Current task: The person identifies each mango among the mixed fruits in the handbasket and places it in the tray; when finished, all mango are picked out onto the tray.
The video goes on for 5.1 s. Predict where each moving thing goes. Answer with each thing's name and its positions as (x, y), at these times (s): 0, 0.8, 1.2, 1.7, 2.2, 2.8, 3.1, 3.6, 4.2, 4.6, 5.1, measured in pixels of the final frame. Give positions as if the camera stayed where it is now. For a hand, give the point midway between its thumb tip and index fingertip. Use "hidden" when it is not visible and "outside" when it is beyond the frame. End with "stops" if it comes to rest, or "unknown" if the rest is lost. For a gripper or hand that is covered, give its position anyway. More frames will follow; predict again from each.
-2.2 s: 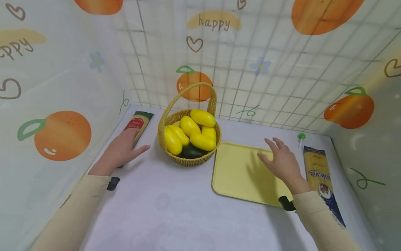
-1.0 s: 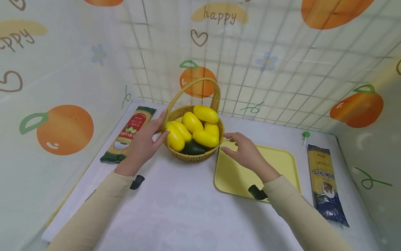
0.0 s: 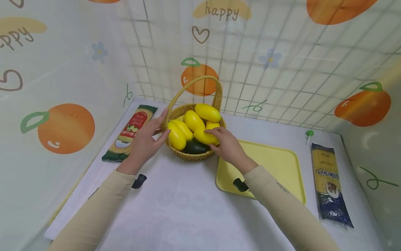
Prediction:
yellow mango: (207, 137) (215, 137) (234, 139) (242, 145) (240, 147) (237, 148) (237, 147) (234, 150) (235, 148) stops
right hand: (206, 139) (217, 140) (235, 144) (243, 148) (240, 150) (235, 150) (235, 150) (234, 149) (232, 142) (225, 133) (211, 118)

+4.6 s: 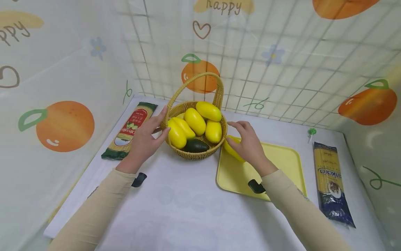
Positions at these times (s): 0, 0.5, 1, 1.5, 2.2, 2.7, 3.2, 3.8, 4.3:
yellow mango: (209, 112) (208, 112) (206, 111) (207, 111) (212, 114) (233, 126) (257, 139) (265, 151) (266, 151)
right hand: (226, 131) (212, 116) (206, 112) (208, 114) (214, 117) (236, 130) (260, 143) (267, 153) (271, 152)

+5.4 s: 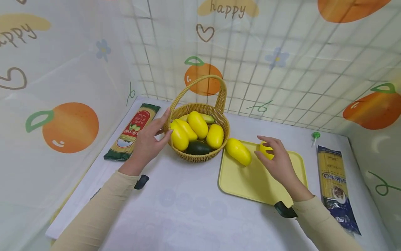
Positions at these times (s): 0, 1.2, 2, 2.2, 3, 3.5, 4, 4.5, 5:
yellow mango: (179, 137) (179, 137) (178, 135) (178, 135) (179, 135) (184, 134) (207, 138) (240, 150) (285, 156)
right hand: (255, 145) (194, 138) (176, 135) (176, 135) (177, 134) (185, 134) (208, 140) (243, 152) (286, 157)

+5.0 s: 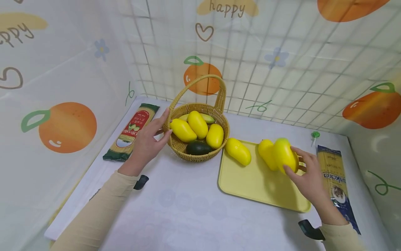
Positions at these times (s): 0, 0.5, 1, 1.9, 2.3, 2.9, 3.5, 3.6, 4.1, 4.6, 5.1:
yellow mango: (285, 156) (298, 162) stops
right hand: (286, 157) (298, 161) (297, 161) (284, 153) (262, 148) (226, 136) (201, 124) (198, 123) (194, 123) (191, 127) (192, 123)

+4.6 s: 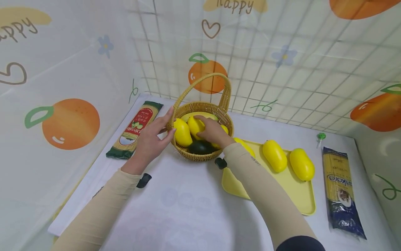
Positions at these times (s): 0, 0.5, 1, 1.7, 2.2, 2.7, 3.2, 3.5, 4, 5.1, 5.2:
yellow mango: (197, 128) (199, 124) (209, 129) (239, 155) (242, 175) stops
yellow mango: (219, 137) (219, 137) (219, 137) (219, 137) (219, 137) (219, 137) (219, 137) (219, 137) (221, 138) (207, 130) (207, 129)
right hand: (194, 125) (196, 121) (207, 123) (237, 150) (240, 169) (239, 171) (245, 165) (239, 152) (215, 130) (204, 130) (204, 130)

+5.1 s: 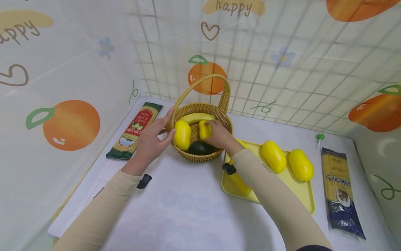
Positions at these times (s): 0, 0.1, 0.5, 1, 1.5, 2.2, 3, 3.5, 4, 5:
yellow mango: (206, 130) (206, 130) (206, 131) (211, 130) (237, 146) (271, 176) stops
right hand: (204, 131) (203, 131) (203, 131) (209, 130) (234, 147) (267, 175) (269, 178) (257, 167) (222, 147) (181, 132)

